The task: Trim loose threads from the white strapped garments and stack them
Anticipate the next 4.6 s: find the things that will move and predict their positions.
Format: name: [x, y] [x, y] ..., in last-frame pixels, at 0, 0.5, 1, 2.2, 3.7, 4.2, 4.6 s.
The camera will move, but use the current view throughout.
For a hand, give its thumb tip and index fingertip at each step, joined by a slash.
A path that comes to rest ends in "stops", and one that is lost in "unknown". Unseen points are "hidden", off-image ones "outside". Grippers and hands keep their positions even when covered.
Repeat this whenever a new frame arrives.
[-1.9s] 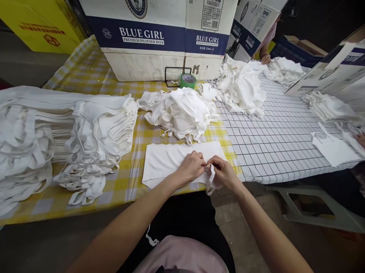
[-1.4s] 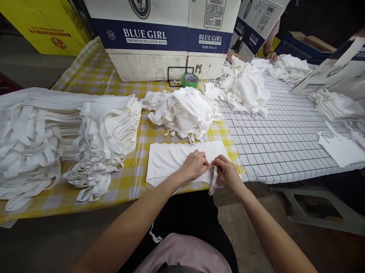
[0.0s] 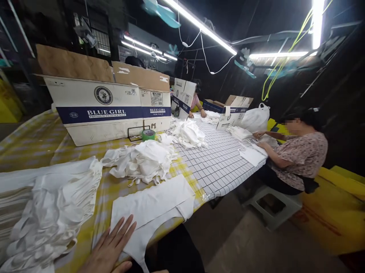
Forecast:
white strapped garment: [152, 210] [151, 214] [155, 215] [150, 211] [142, 216] [139, 217] [142, 214]
left hand: [127, 256]/[136, 227] [127, 256]/[136, 226] [123, 260]/[135, 225] [158, 231]/[164, 243] [144, 224]/[143, 226] [145, 222]/[143, 227] [136, 232]/[142, 231]

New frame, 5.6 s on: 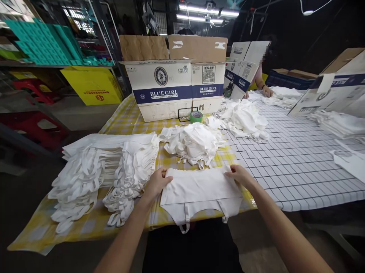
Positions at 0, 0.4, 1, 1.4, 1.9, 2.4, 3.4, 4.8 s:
white strapped garment: [201, 193] [202, 189] hidden [33, 144] [117, 142] [93, 139] hidden hidden
white strapped garment: hidden hidden hidden hidden hidden hidden [256, 161] [195, 200]
left hand: [173, 177]/[170, 173] [164, 176]/[162, 175] outside/[3, 111] outside [82, 138]/[87, 140] [143, 132]/[144, 119] [188, 152]/[192, 142] [187, 169]/[187, 161]

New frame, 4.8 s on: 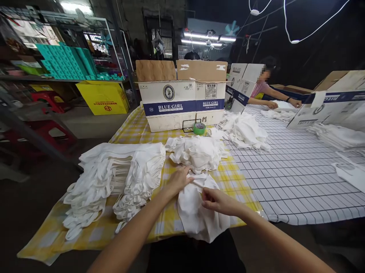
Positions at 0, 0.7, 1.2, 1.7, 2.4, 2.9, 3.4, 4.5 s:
white strapped garment: [201, 209] [209, 207] [193, 214] [242, 213] outside [250, 216] [254, 234] [237, 267]
left hand: [192, 178]/[193, 170] [212, 204]/[211, 202] [146, 141]/[140, 150] [85, 165]/[82, 154] [246, 223]/[229, 168] [183, 214]/[188, 208] [158, 202]/[152, 187] [150, 222]/[140, 226]
right hand: [205, 205]/[207, 203] [224, 201]/[230, 207] [250, 238]/[247, 232] outside/[350, 183] unknown

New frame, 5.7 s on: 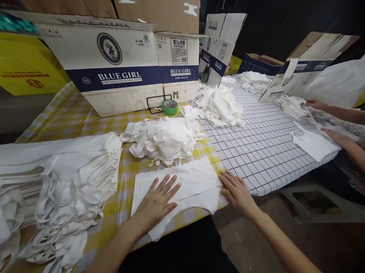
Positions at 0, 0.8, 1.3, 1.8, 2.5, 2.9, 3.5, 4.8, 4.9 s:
white strapped garment: [180, 191] [173, 191] [172, 190] [178, 202] [175, 196] [173, 190] [173, 190] [179, 194] [180, 197]
left hand: [175, 203]/[181, 186] [205, 204]/[210, 187] unknown
right hand: [225, 192]/[220, 181] [240, 253]/[235, 244] outside [292, 256]/[287, 260] [232, 208]/[228, 207] [212, 194]/[210, 195] [207, 188]/[203, 190] [228, 250]/[225, 236] [197, 259]/[194, 243]

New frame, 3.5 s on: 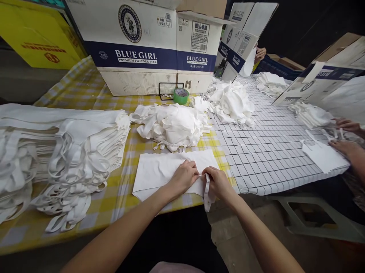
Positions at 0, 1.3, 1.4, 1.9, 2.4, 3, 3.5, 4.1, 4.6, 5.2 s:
white strapped garment: [174, 173] [180, 176] [180, 179] [177, 182] [172, 192] [170, 192] [172, 185] [176, 179] [176, 178] [173, 181]
left hand: [199, 176]/[199, 178] [172, 185]/[184, 176] [160, 191]/[173, 184] [155, 210]/[164, 199] [162, 270]/[177, 264] [168, 241]/[172, 263] [160, 224]/[167, 231] [162, 186]/[165, 186] [163, 185]/[165, 185] [159, 188]/[162, 188]
right hand: [208, 176]/[203, 178] [220, 235]/[218, 224] [189, 238]/[188, 224] outside outside [191, 225]/[187, 208] [172, 214]/[169, 214] [172, 192]/[170, 194] [177, 187]/[168, 189] [164, 196]/[159, 193]

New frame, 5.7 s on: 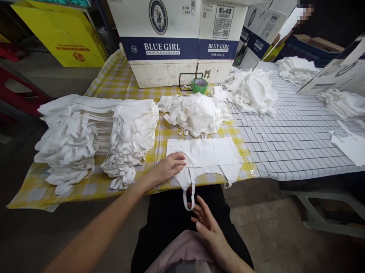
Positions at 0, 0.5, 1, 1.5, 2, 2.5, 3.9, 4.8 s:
white strapped garment: [204, 159] [205, 157] [200, 159] [202, 158] [207, 156] [83, 106] [89, 99] [89, 99]
white strapped garment: hidden hidden hidden hidden hidden hidden [196, 109] [198, 156]
left hand: [183, 167]/[189, 166] [195, 156]/[196, 142] [169, 143]/[160, 142] [169, 145]/[165, 146] [171, 147]/[172, 144] outside [186, 115]/[189, 104] [207, 115]/[204, 126]
right hand: [199, 224]/[199, 199] [224, 151]/[222, 140] [231, 140]/[233, 141] [232, 139]/[236, 142] [249, 134]/[249, 141] [160, 71]/[171, 84] [213, 95]/[215, 102] [211, 146]/[219, 133]

